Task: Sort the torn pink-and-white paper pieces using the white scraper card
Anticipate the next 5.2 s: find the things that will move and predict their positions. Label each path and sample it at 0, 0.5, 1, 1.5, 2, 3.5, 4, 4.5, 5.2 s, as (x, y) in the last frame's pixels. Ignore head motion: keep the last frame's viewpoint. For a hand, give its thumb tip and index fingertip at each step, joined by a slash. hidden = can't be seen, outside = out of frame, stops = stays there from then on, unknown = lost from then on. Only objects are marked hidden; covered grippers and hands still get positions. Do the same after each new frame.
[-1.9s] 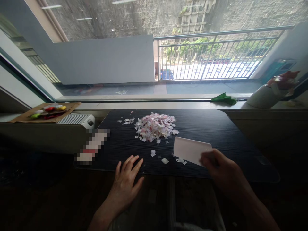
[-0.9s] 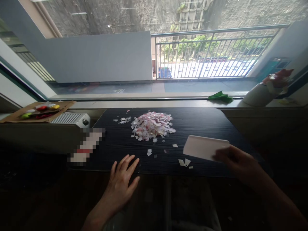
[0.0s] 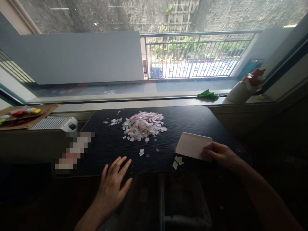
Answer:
white scraper card: (194, 146) (193, 154) (199, 154) (173, 145) (167, 149) (153, 148) (157, 156) (168, 149) (158, 144)
small bunch of white paper scraps: (178, 162) (178, 169) hidden hidden hidden hidden hidden hidden hidden
right hand: (202, 150)/(203, 152) (201, 156)/(202, 158) (208, 157)/(209, 160) (180, 149)/(181, 150) (175, 154)/(175, 155) (162, 153)/(162, 154) (166, 158)/(166, 160) (173, 155)/(173, 155) (167, 148)/(167, 149)

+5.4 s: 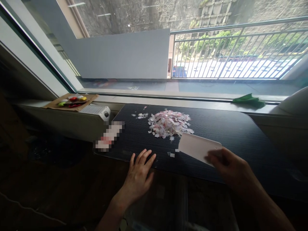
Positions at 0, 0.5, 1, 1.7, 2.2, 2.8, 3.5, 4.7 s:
white scraper card: (199, 149) (209, 152) (197, 140) (195, 139) (189, 140) (191, 143) (196, 144) (194, 140)
right hand: (204, 155)/(204, 156) (219, 162)/(218, 163) (208, 148)/(207, 148) (204, 144)/(202, 144) (199, 147)/(198, 148) (198, 149)/(197, 151) (204, 151)/(203, 152) (200, 150)/(199, 150)

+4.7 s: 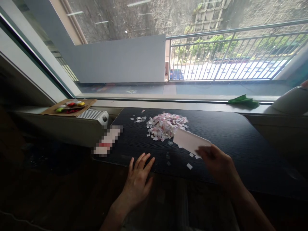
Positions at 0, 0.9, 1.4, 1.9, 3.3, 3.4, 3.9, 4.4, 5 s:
white scraper card: (192, 142) (213, 151) (213, 159) (219, 167) (208, 156) (207, 158) (216, 163) (188, 138) (185, 154)
right hand: (198, 152)/(197, 152) (222, 158)/(221, 159) (225, 164)/(225, 166) (234, 172)/(229, 172) (219, 160)/(218, 161) (219, 161)/(218, 162) (229, 168)/(227, 168) (194, 143)/(195, 144) (194, 159)/(194, 160)

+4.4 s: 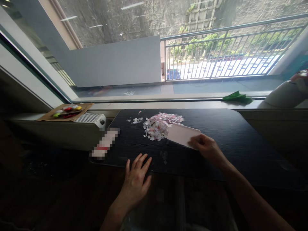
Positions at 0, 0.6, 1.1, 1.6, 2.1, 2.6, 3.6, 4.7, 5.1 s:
white scraper card: (183, 136) (181, 152) (184, 159) (181, 153) (178, 163) (181, 160) (188, 143) (209, 134) (207, 136)
left hand: (145, 174)/(152, 158) (145, 175)/(152, 159) (145, 175)/(152, 159) (145, 175)/(152, 159) (146, 175)/(153, 159) (146, 175)/(152, 159) (146, 160)/(152, 156) (146, 146)/(147, 143) (147, 146)/(147, 143)
right hand: (190, 141)/(190, 142) (190, 156)/(190, 157) (192, 162)/(190, 161) (190, 158)/(190, 159) (187, 165)/(186, 166) (189, 164)/(189, 166) (199, 146)/(195, 145) (213, 141)/(215, 136) (211, 141)/(212, 138)

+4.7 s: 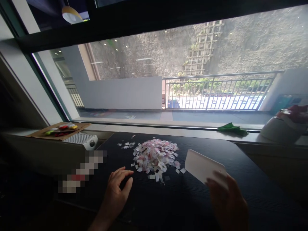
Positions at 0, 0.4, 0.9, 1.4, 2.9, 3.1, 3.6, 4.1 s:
white scraper card: (205, 169) (203, 171) (202, 167) (199, 169) (174, 180) (175, 176) (192, 177) (201, 178)
right hand: (210, 178)/(212, 172) (208, 179)/(208, 174) (208, 178)/(208, 172) (207, 178)/(207, 172) (186, 188)/(183, 183) (184, 186)/(181, 180) (201, 186)/(201, 183) (208, 185)/(210, 184)

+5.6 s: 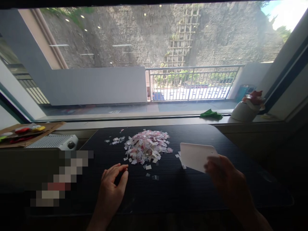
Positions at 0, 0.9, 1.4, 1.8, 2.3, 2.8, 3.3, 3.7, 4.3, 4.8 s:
white scraper card: (199, 158) (170, 175) (172, 180) (170, 187) (175, 185) (168, 171) (167, 157) (165, 166) (152, 175) (167, 189)
right hand: (209, 162)/(207, 160) (181, 176)/(180, 174) (181, 183)/(181, 184) (179, 187)/(180, 190) (183, 188)/(185, 190) (175, 173)/(177, 172) (173, 163)/(176, 163) (173, 170)/(174, 171) (162, 176)/(163, 178) (175, 188)/(177, 191)

